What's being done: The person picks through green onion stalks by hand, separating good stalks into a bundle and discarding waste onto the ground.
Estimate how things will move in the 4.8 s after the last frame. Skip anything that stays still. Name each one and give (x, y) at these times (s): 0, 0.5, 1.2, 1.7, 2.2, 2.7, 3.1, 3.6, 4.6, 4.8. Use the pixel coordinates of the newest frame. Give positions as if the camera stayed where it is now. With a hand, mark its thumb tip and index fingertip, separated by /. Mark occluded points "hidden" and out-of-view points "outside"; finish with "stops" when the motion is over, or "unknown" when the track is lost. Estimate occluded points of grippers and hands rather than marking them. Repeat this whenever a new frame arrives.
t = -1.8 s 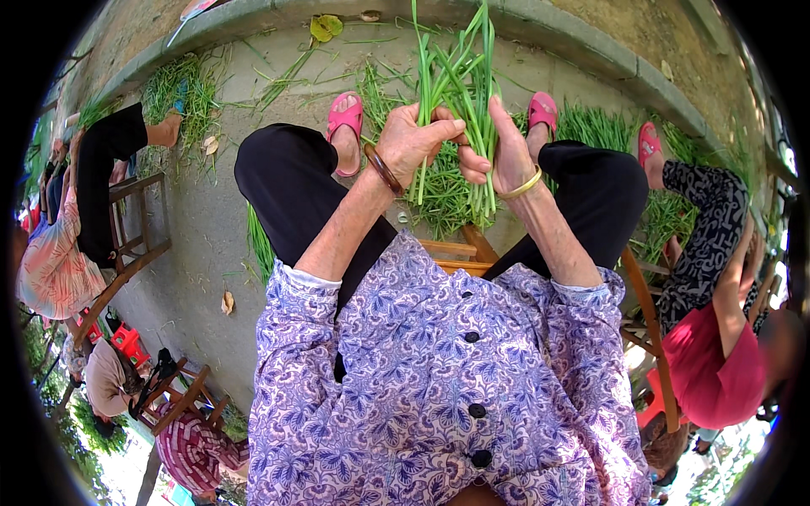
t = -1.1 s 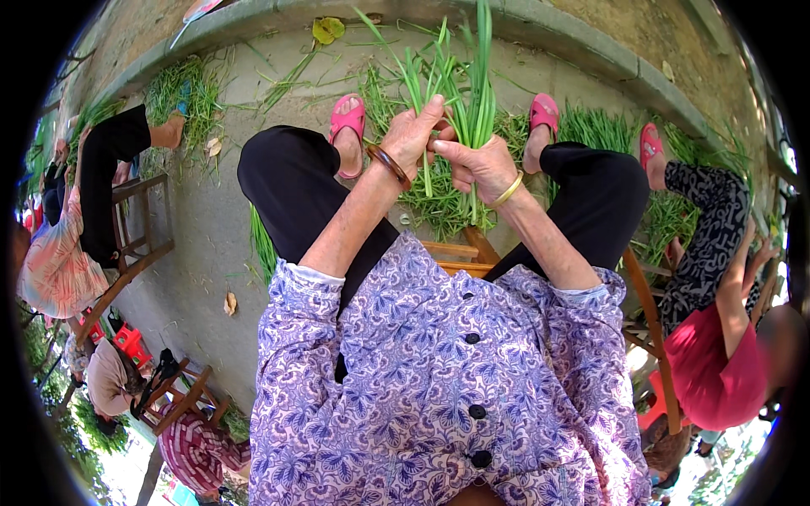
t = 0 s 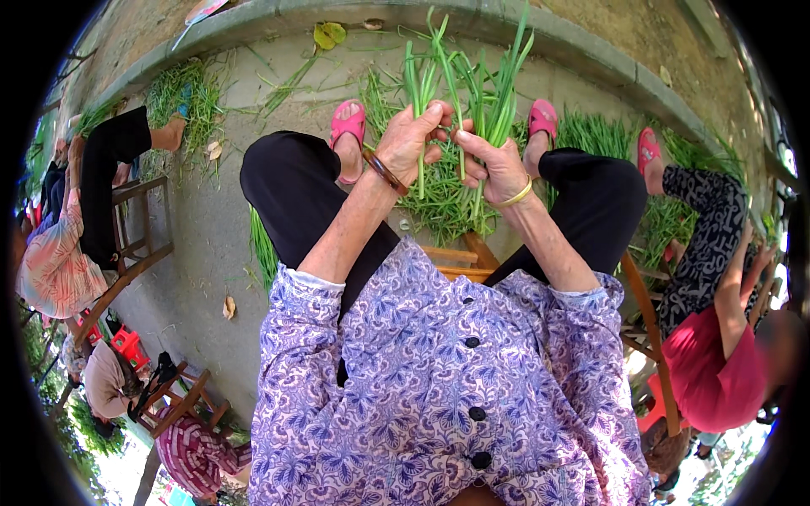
thick bundle of green onion stalks: (495, 124) (499, 123) (493, 121) (539, 109) (535, 113) (533, 111) (526, 111) (508, 112) stops
small bunch of green onion stalks: (420, 108) (391, 106) (398, 108) (382, 112) (383, 120) (386, 115) (396, 114) (413, 113) stops
left hand: (436, 104)/(443, 110) (427, 102)/(423, 98) (437, 119)/(433, 111) (412, 124)/(411, 116) (404, 123)/(410, 119) (411, 123)/(414, 117) (431, 129)/(429, 121) (453, 143)/(449, 134) (452, 137)/(448, 125) (449, 136)/(444, 124)
right hand: (465, 133)/(463, 129) (465, 140)/(464, 134) (469, 134)/(458, 140) (528, 106)/(508, 99) (525, 108)/(507, 106) (519, 108)/(504, 108) (504, 109)/(498, 109) (474, 114)/(475, 114) (471, 120)/(473, 120) (472, 120)/(470, 118)

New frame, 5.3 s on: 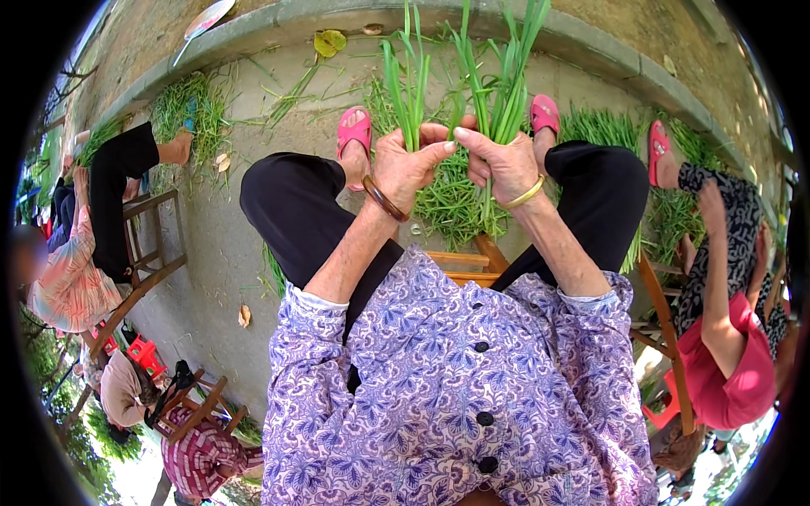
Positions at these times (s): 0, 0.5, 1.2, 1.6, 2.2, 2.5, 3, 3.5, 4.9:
thick bundle of green onion stalks: (502, 116) (500, 114) (498, 115) (491, 117) (522, 121) (520, 118) (509, 112) (490, 122) (502, 124)
small bunch of green onion stalks: (410, 121) (413, 123) (412, 123) (405, 128) (349, 129) (346, 130) (367, 127) (393, 126) (418, 126)
left hand: (452, 146)/(447, 136) (452, 143)/(448, 136) (447, 141)/(445, 135) (444, 140)/(441, 138) (372, 111)/(375, 110) (367, 108)/(372, 109) (392, 107)/(397, 112) (423, 120)/(424, 118) (448, 133)/(454, 128)
right hand: (465, 132)/(465, 130) (464, 132)/(464, 127) (463, 134)/(465, 137) (458, 140)/(460, 143) (495, 113)/(500, 119) (497, 115)/(495, 117) (490, 120)/(484, 126) (473, 126)/(461, 132) (475, 124)/(466, 130)

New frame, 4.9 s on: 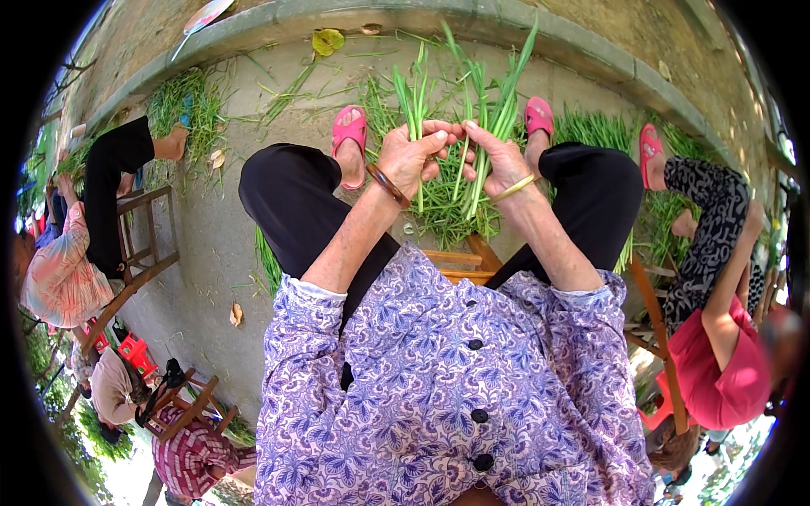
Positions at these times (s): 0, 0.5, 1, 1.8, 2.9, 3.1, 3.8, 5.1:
thick bundle of green onion stalks: (497, 124) (512, 117) (514, 112) (509, 111) (629, 119) (633, 119) (551, 113) (499, 118)
small bunch of green onion stalks: (415, 124) (416, 120) (426, 119) (425, 137) (356, 125) (357, 125) (379, 124) (407, 113)
left hand: (445, 132)/(451, 127) (441, 129)/(451, 131) (445, 128)/(461, 138) (449, 135)/(465, 144) (383, 110)/(382, 104) (383, 109)/(383, 102) (400, 112)/(409, 101) (445, 117)/(447, 112)
right hand: (471, 123)/(462, 129) (499, 110)/(489, 114) (497, 110)/(488, 115) (484, 116)/(484, 114) (644, 96)/(641, 86) (645, 97)/(642, 89) (547, 94)/(540, 92) (467, 122)/(470, 120)

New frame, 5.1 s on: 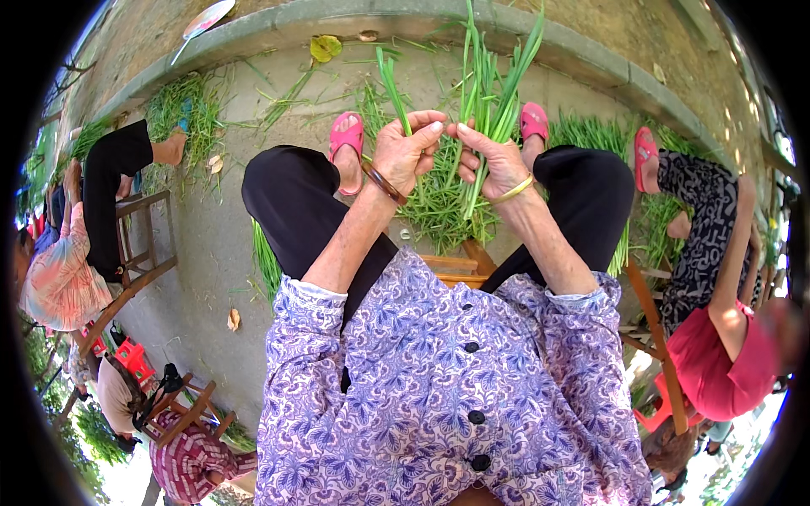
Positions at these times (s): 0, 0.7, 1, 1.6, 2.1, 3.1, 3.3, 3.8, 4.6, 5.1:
thick bundle of green onion stalks: (494, 124) (481, 125) (476, 115) (473, 115) (504, 96) (519, 96) (529, 95) (542, 95) stops
small bunch of green onion stalks: (404, 120) (401, 117) (397, 113) (405, 117) (399, 106) (388, 112) (396, 110) (397, 100) (415, 118) (413, 120)
left hand: (441, 124)/(443, 119) (437, 120)/(437, 123) (436, 120)/(435, 127) (440, 123)/(438, 133) (435, 120)/(432, 123) (429, 125)/(421, 129) (432, 130)/(423, 129) (408, 101)/(419, 110) (416, 114)/(440, 114) (416, 118)/(438, 111)
right hand: (463, 129)/(465, 126) (453, 141)/(450, 142) (450, 142)/(443, 144) (452, 148)/(451, 160) (492, 120)/(480, 120) (513, 115)/(498, 110) (522, 110)/(507, 105) (547, 104)/(528, 104) stops

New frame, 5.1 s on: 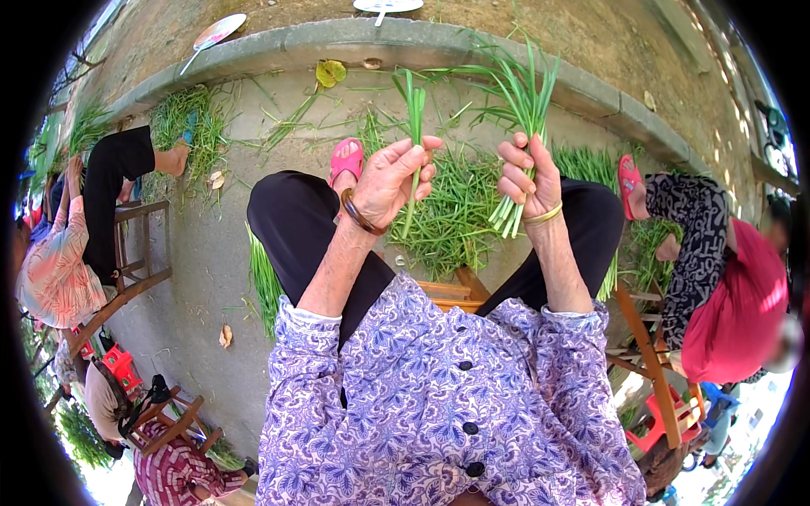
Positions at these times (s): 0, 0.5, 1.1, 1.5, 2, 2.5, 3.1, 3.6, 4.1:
thick bundle of green onion stalks: (530, 132) (532, 131) (522, 133) (515, 137) stops
small bunch of green onion stalks: (416, 152) (432, 151) (443, 156) (446, 162) (457, 168) (466, 173) (452, 174) (443, 165) (439, 164)
left hand: (420, 150)/(440, 144) (437, 162)/(445, 154) (450, 170)/(451, 154) (453, 175)/(458, 160) (463, 185)/(466, 172) (467, 192)/(469, 180) (451, 180)/(463, 168) (442, 170)/(444, 154) (439, 171)/(440, 156)
right hand: (538, 137)/(526, 143) (537, 141)/(524, 142) (530, 140)/(517, 146) (518, 144)/(504, 149) (499, 148)/(488, 142) (489, 148)/(489, 143) (496, 143)/(485, 146) (494, 146)/(490, 145) (496, 145)/(493, 140)

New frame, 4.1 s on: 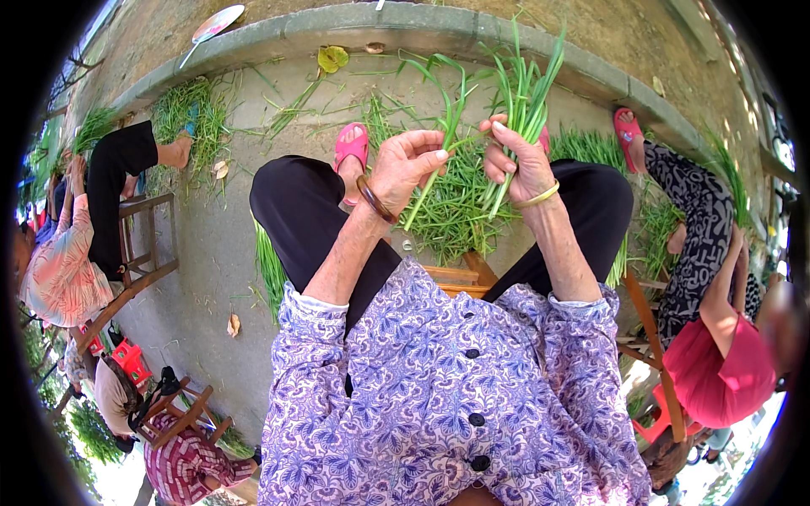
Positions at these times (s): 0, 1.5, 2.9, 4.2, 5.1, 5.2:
thick bundle of green onion stalks: (519, 119) (484, 119) (513, 115) (486, 133) (438, 140) (429, 139)
small bunch of green onion stalks: (444, 147) (446, 153) (418, 141) hidden hidden hidden
left hand: (444, 154)/(446, 139) (447, 162)/(443, 146) (415, 136)/(424, 137) (468, 156)/(463, 156) (426, 114)/(459, 116) (425, 110)/(445, 118)
right hand: (502, 127)/(499, 122) (459, 157)/(457, 155) (493, 141)/(492, 134) (474, 145)/(463, 154) (445, 179)/(442, 196) (440, 183)/(438, 200)

